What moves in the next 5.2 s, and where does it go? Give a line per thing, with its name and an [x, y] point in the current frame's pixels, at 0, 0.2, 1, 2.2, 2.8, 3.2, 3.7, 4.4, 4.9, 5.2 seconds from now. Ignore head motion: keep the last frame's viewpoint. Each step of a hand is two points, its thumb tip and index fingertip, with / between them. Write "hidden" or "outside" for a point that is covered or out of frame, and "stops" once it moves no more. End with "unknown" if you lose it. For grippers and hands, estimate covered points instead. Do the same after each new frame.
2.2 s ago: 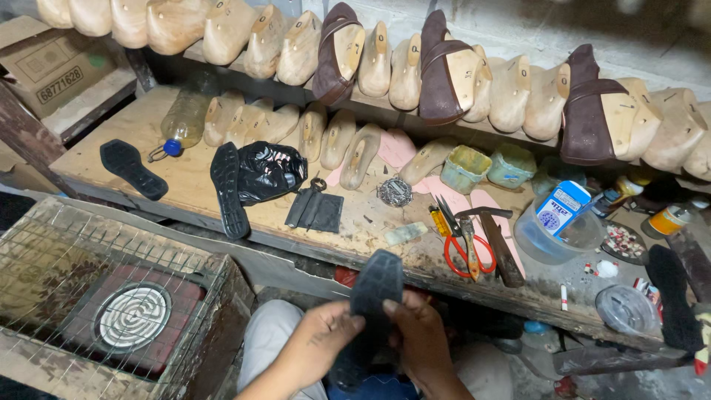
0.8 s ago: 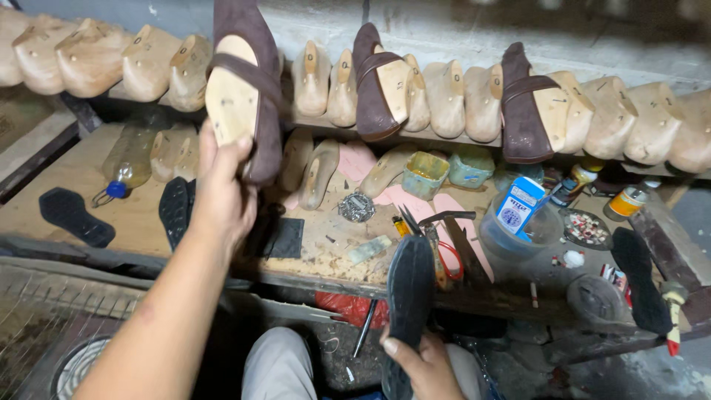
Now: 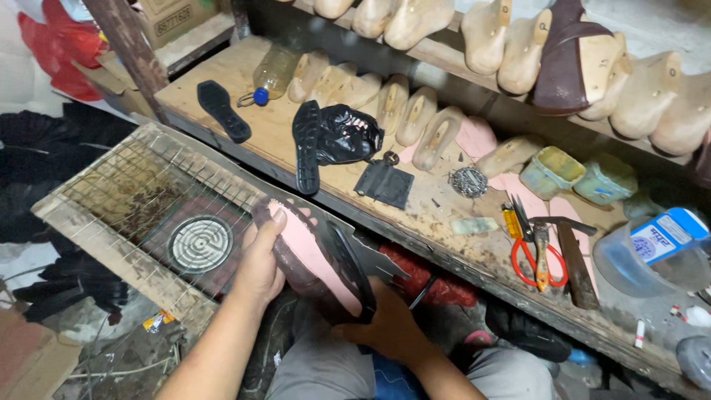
black ribbed rubber sole: [347, 264] [349, 260] [341, 276] [334, 284] [317, 252] [313, 254] [311, 247] [311, 226] [333, 241] [335, 243]
brown shoe on a wooden last: [308, 261] [307, 261] [320, 269] [321, 272] [312, 264] [308, 265] [314, 256] [325, 227] [339, 245] [336, 248]
left hand: [280, 217]/[292, 204] [285, 224]/[295, 199] [305, 224]/[328, 214] [329, 250]/[333, 229] [291, 198]/[298, 201] [287, 204]/[293, 205] [328, 257]/[309, 231] [328, 243]/[315, 209] [342, 273]/[333, 227] [336, 278]/[335, 229]
right hand: [339, 334]/[351, 291] [358, 304]/[363, 274] [360, 302]/[359, 278] [353, 309]/[361, 272] [342, 312]/[355, 278] [340, 316]/[353, 281] [337, 325]/[355, 283] [343, 308]/[367, 268] [357, 291]/[357, 269] [361, 295]/[357, 275]

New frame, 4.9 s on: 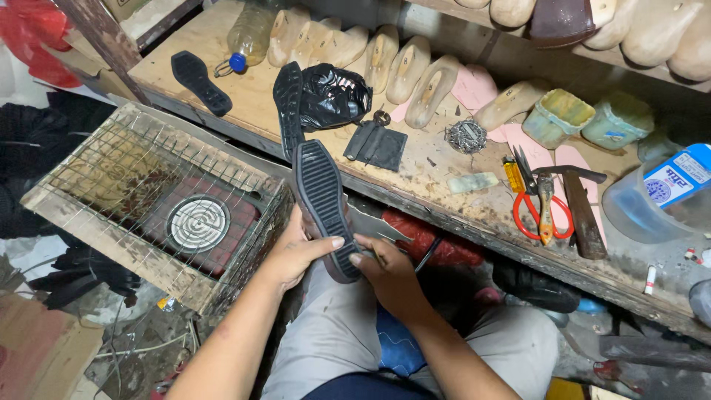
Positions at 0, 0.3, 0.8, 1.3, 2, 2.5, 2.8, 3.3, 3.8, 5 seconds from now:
black ribbed rubber sole: [327, 210] [329, 211] [331, 212] [339, 239] [347, 241] [291, 198] [297, 199] [310, 197] [324, 200] [321, 211]
brown shoe on a wooden last: [332, 213] [329, 217] [335, 218] [344, 235] [349, 235] [292, 204] [297, 206] [323, 197] [333, 206] [337, 211]
thin yellowish marking stick: [378, 257] [381, 257] [370, 256] [403, 237] [417, 229] [389, 266] [383, 262] hidden hidden [367, 249]
left hand: [338, 242]/[326, 196] [331, 246]/[328, 198] [341, 252]/[336, 206] [342, 292]/[348, 231] [349, 290]/[351, 226] [321, 218]/[325, 206] [330, 219]/[328, 205] [340, 237]/[340, 204] [353, 253]/[339, 199] [350, 269]/[350, 218]
right hand: [355, 259]/[354, 237] [360, 262]/[355, 242] [346, 266]/[351, 248] [374, 235]/[378, 212] [386, 225]/[398, 195] [356, 280]/[363, 234] [347, 274]/[362, 230] [346, 294]/[374, 249] [364, 294]/[378, 251] [386, 278]/[382, 259]

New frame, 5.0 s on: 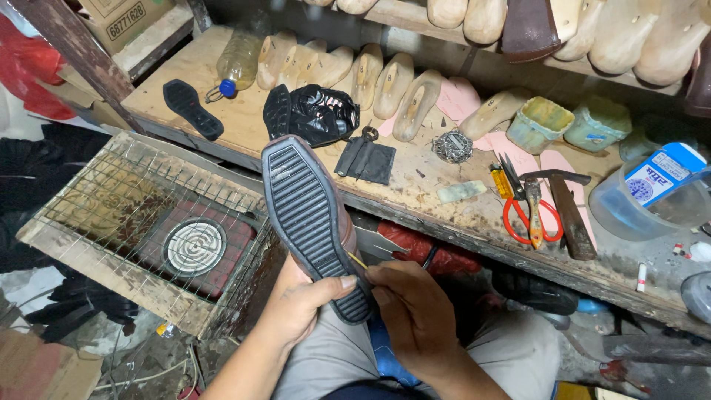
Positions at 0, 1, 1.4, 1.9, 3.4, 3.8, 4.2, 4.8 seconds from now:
black ribbed rubber sole: [314, 228] [300, 226] [281, 216] [292, 216] [295, 215] [303, 216] [298, 216] [313, 214]
brown shoe on a wooden last: [330, 228] [320, 222] [303, 214] [297, 220] [289, 226] [289, 225] [292, 226] [299, 224]
thin yellowish marking stick: [360, 263] [356, 274] [358, 280] [356, 273] [333, 278] [334, 274] [346, 274] [366, 275]
left hand: [346, 284]/[343, 233] [337, 279]/[335, 245] [323, 266]/[322, 226] [318, 236]/[324, 231] [332, 239]/[308, 212] [341, 245]/[311, 214] [335, 241]/[310, 214] [344, 252]/[325, 220]
right hand: [381, 291]/[375, 272] [376, 302]/[368, 284] [379, 303]/[372, 287] [372, 277]/[365, 273] [349, 306]/[340, 289] [346, 305]/[339, 287] [362, 311]/[352, 291] [384, 292]/[381, 280]

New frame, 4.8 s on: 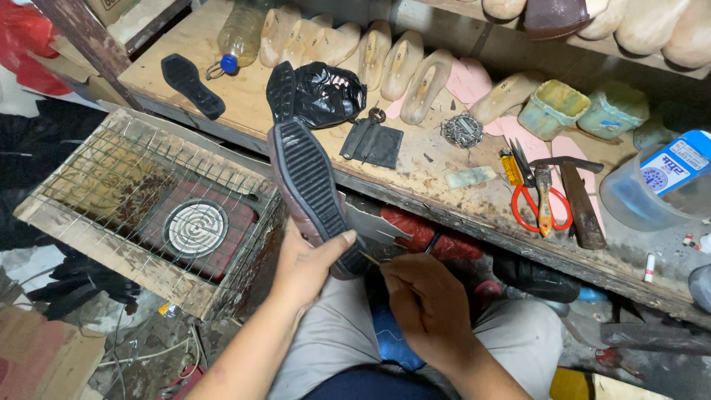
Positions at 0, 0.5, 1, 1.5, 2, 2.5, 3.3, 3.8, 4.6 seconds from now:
black ribbed rubber sole: [318, 198] [346, 202] [355, 205] [339, 223] [346, 248] [338, 272] [337, 275] stops
brown shoe on a wooden last: [303, 208] [328, 204] [334, 207] [341, 225] [342, 242] [336, 255] [335, 256] [343, 258] [336, 256]
thin yellowish marking stick: [372, 260] [352, 252] [351, 244] [375, 234] [393, 227] [398, 237] [408, 260] [362, 248] [372, 243]
left hand: [349, 236]/[329, 204] [370, 253]/[340, 204] [368, 265]/[349, 211] [350, 274]/[352, 218] [352, 297]/[349, 230] [350, 252]/[349, 217] [357, 251]/[353, 226] [365, 259]/[365, 228] [359, 256]/[356, 230]
right hand: [390, 278]/[388, 266] [371, 282]/[363, 264] [367, 273]/[361, 252] [400, 246]/[390, 234] [342, 259]/[346, 228] [336, 291]/[344, 242] [433, 240]/[412, 223] [385, 269]/[380, 256] [394, 262]/[389, 251]

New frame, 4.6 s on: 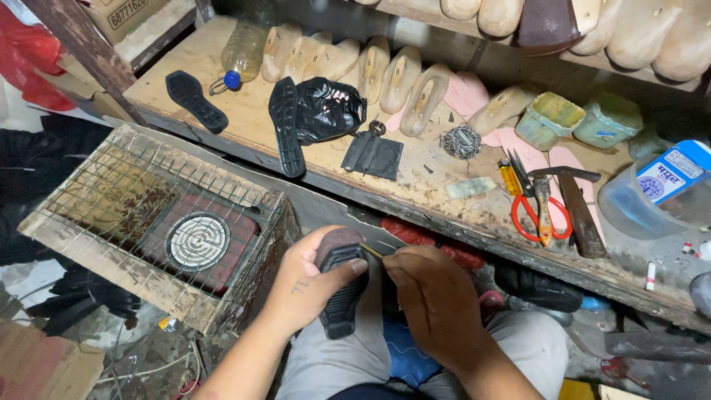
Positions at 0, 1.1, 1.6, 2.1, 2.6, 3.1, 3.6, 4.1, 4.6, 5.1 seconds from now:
black ribbed rubber sole: [344, 289] [311, 284] [300, 283] [289, 277] [290, 274] [312, 273] [365, 276] [370, 281] stops
brown shoe on a wooden last: [339, 268] [312, 265] [307, 262] [304, 263] [304, 260] [323, 263] [362, 241] stops
thin yellowish marking stick: [375, 254] [337, 277] [325, 271] [323, 290] [324, 291] [350, 271] [381, 247] [392, 254] [403, 246] [407, 244]
left hand: [362, 267]/[358, 241] [303, 250]/[301, 228] [291, 248]/[289, 227] [275, 240]/[278, 226] [277, 236]/[280, 222] [305, 233]/[305, 218] [383, 240]/[387, 222] [386, 247]/[392, 219] [398, 242]/[394, 224] [393, 244]/[391, 227]
right hand: [398, 273]/[392, 262] [343, 307]/[341, 291] [338, 308]/[331, 287] [336, 326]/[329, 303] [335, 327]/[327, 304] [370, 292]/[365, 277] [395, 257]/[391, 246] [388, 257]/[386, 249] [400, 247]/[395, 239] [408, 247]/[401, 239]

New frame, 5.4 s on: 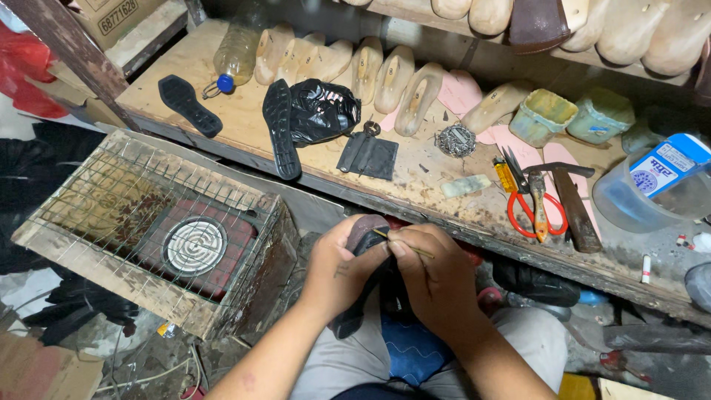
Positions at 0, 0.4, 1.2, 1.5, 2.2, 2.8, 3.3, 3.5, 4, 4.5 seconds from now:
black ribbed rubber sole: [361, 283] [357, 285] [379, 246] [379, 249] [395, 267] [367, 284] stops
brown shoe on a wooden last: [360, 243] [363, 245] [382, 263] [380, 266] [390, 255] [371, 259] stops
thin yellowish marking stick: [402, 243] [407, 242] [421, 275] [419, 276] [418, 278] [417, 279] [389, 270] [376, 273] [381, 272] [396, 260]
left hand: [388, 248]/[386, 227] [390, 261]/[369, 202] [339, 278]/[330, 238] [337, 283]/[337, 247] [393, 280]/[364, 242] [375, 290]/[381, 250] stops
right hand: [400, 246]/[395, 236] [378, 254]/[371, 216] [437, 229]/[429, 236] [434, 230]/[429, 238] [435, 262]/[429, 243] [416, 257]/[409, 232] [408, 272]/[400, 266] [389, 278]/[383, 274] [390, 276]/[381, 269] [410, 266]/[403, 263]

